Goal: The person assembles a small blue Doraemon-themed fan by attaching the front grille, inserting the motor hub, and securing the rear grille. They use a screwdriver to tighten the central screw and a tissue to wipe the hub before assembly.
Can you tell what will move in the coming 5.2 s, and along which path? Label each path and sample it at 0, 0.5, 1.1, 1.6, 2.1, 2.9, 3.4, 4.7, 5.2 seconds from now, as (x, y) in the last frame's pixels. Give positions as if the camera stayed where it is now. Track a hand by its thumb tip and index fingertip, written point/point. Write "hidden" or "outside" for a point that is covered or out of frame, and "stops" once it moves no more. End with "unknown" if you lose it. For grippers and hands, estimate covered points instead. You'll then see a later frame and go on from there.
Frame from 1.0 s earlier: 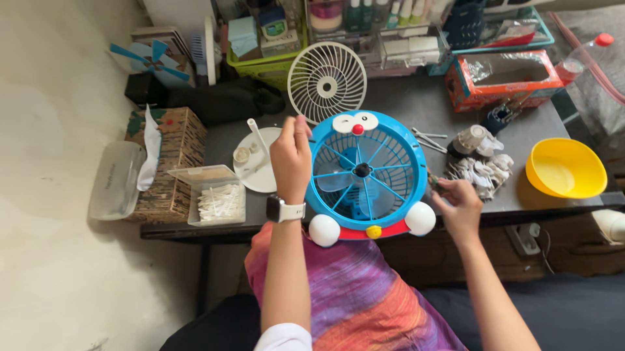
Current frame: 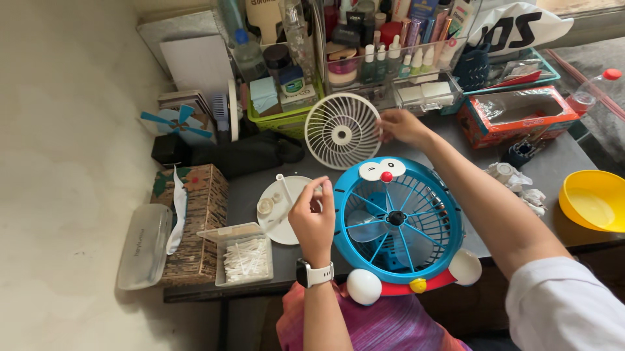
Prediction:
white round fan grille: (343, 133) (440, 178) (446, 239) (419, 259) (403, 226) (401, 223) (400, 224) stops
left hand: (327, 183)/(325, 181) (344, 211)/(360, 189) (400, 256)/(391, 248) (361, 262)/(354, 252) (354, 231)/(343, 227) (354, 231)/(340, 226) (393, 229)/(388, 207) (388, 240)/(386, 216) (274, 220)/(275, 217)
right hand: (377, 120)/(374, 123) (477, 181)/(458, 181) (482, 229)/(464, 218) (471, 246)/(459, 234) (450, 210)/(448, 202) (450, 209)/(449, 200) (414, 233)/(411, 212) (409, 243)/(401, 222) (498, 208)/(499, 201)

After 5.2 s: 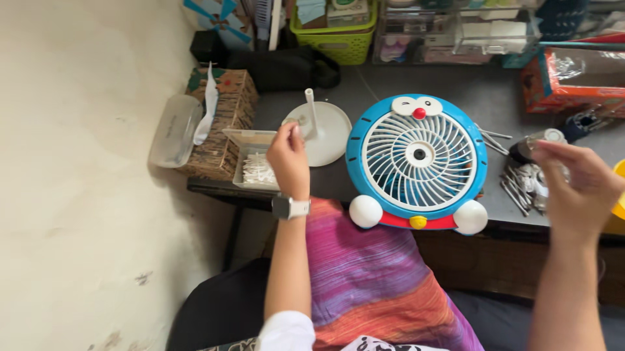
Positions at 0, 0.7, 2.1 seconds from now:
small white plastic hub nut: (303, 121) hidden (456, 212)
left hand: (301, 130)/(303, 128) (304, 116)/(307, 117) (463, 219)/(461, 199)
right hand: (534, 153)/(538, 145) (539, 176)/(538, 169) (578, 169)/(579, 162)

